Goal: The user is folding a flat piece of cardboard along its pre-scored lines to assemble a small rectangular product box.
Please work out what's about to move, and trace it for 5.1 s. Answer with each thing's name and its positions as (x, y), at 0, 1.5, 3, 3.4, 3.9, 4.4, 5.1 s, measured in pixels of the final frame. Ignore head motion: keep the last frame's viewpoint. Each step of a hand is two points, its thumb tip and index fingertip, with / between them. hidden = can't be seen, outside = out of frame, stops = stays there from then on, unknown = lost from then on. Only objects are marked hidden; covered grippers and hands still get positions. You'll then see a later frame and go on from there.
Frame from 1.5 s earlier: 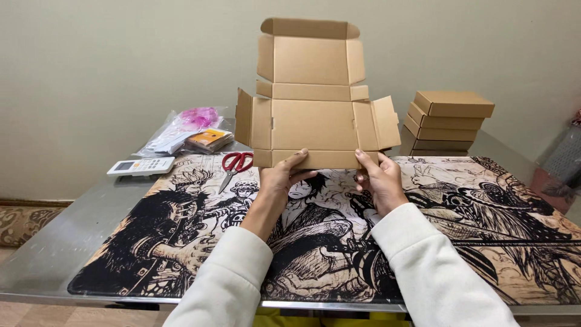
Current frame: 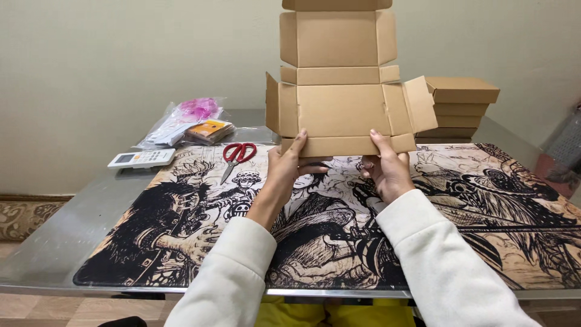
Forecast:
unfolded brown cardboard box blank: (340, 91) (347, 96) (344, 102) (342, 99) (334, 101) (332, 105) (301, 133)
left hand: (304, 128)/(308, 141) (421, 171)/(387, 106) (368, 118)/(333, 53) (416, 89)/outside (286, 107)/(262, 89) (294, 125)/(289, 132) (277, 135)/(272, 142)
right hand: (369, 132)/(372, 138) (368, 136)/(365, 137) (364, 130)/(365, 136) (361, 137)/(361, 142) (356, 138)/(356, 145) (354, 139)/(359, 148) (337, 157)/(348, 158)

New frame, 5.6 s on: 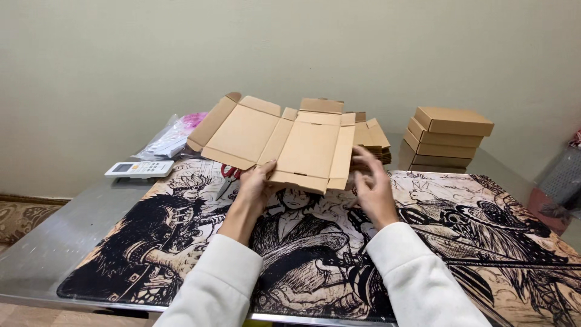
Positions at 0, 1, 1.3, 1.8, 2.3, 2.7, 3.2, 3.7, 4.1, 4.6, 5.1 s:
unfolded brown cardboard box blank: (292, 145) (293, 142) (293, 140) (298, 133) (301, 132) (297, 135) (308, 142) (314, 144) (311, 146) (315, 145) (333, 136)
left hand: (275, 162)/(271, 163) (277, 156)/(270, 158) (262, 138)/(275, 144) (294, 148)/(318, 144) (323, 167)/(331, 151) (305, 162)/(302, 161) (297, 174)/(297, 169) (296, 169)/(297, 166) (287, 157)/(291, 160) (282, 147)/(293, 154) (313, 152)/(324, 162)
right hand: (357, 175)/(354, 147) (341, 170)/(338, 174) (341, 168)/(336, 172) (362, 159)/(351, 160) (370, 159)/(356, 160) (375, 153)/(351, 160) (373, 164)/(388, 154) (376, 167)/(386, 150) (374, 167)/(381, 152) (362, 167)/(369, 166) (371, 163)/(377, 164)

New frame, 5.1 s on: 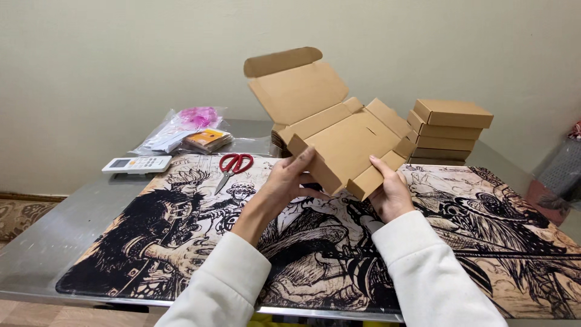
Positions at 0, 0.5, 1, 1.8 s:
unfolded brown cardboard box blank: (331, 130) (320, 131) (302, 131) (290, 135)
left hand: (311, 146)/(323, 157) (299, 155)/(298, 159) (276, 145)/(268, 152) (268, 145)/(259, 152)
right hand: (370, 156)/(376, 158) (339, 173)/(349, 168) (333, 176)/(336, 164) (372, 147)/(361, 163)

